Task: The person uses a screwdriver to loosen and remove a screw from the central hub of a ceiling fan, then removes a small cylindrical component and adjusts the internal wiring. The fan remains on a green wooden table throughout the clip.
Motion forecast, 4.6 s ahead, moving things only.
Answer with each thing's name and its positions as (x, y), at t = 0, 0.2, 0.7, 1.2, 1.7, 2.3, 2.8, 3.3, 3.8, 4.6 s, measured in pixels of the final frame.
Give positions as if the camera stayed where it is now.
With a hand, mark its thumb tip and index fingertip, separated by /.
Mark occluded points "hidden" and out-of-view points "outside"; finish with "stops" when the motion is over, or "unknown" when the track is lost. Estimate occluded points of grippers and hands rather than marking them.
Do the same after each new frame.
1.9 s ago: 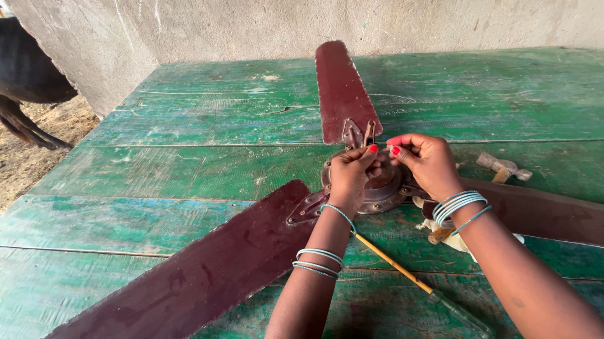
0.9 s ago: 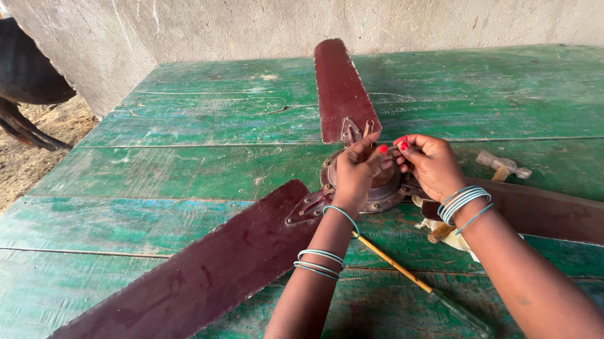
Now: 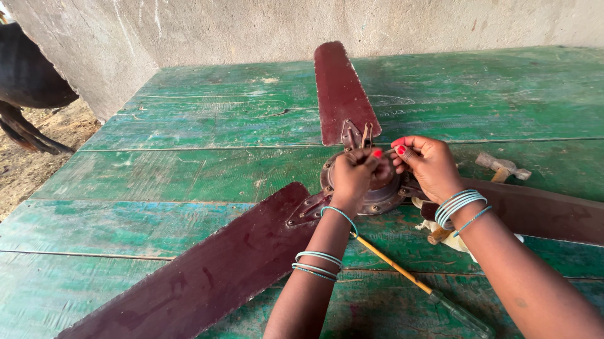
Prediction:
small metal bolt: (389, 152) (388, 152) (391, 152) (391, 152) (391, 154) (393, 154) (400, 153) (428, 148) (402, 153) (404, 158)
left hand: (379, 151)/(383, 154) (377, 151)/(383, 152) (380, 156)/(381, 149) (383, 155)/(384, 150) (385, 156)/(383, 150) (386, 152)/(388, 151) (391, 157)/(393, 146) (384, 152)/(381, 148) (341, 156)/(336, 152) (337, 165)/(336, 156)
right hand: (399, 148)/(393, 146) (400, 149)/(394, 146) (401, 149)/(393, 147) (400, 151)/(393, 149) (401, 152)/(394, 150) (404, 152)/(397, 148) (408, 154)/(401, 152) (433, 147)/(430, 143) (405, 153)/(407, 150) (408, 160)/(410, 155)

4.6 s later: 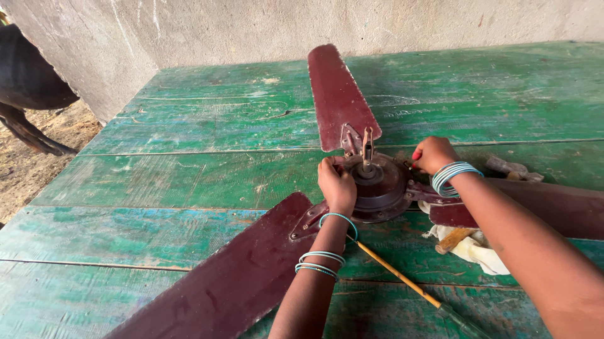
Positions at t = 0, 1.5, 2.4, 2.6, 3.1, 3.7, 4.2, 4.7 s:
small metal bolt: (410, 162) (377, 162) (378, 162) (377, 162) (380, 159) (380, 161) stops
left hand: (341, 171)/(340, 162) (364, 157)/(367, 151) (366, 157)/(367, 154) (366, 158)/(369, 153) (371, 160)/(372, 151) (372, 159)/(371, 153) stops
right hand: (414, 164)/(415, 159) (382, 161)/(380, 158) (384, 159)/(384, 157) (385, 160)/(384, 157) (386, 156)/(389, 160) (393, 160)/(390, 159) (384, 156)/(385, 162) (382, 163)/(387, 161)

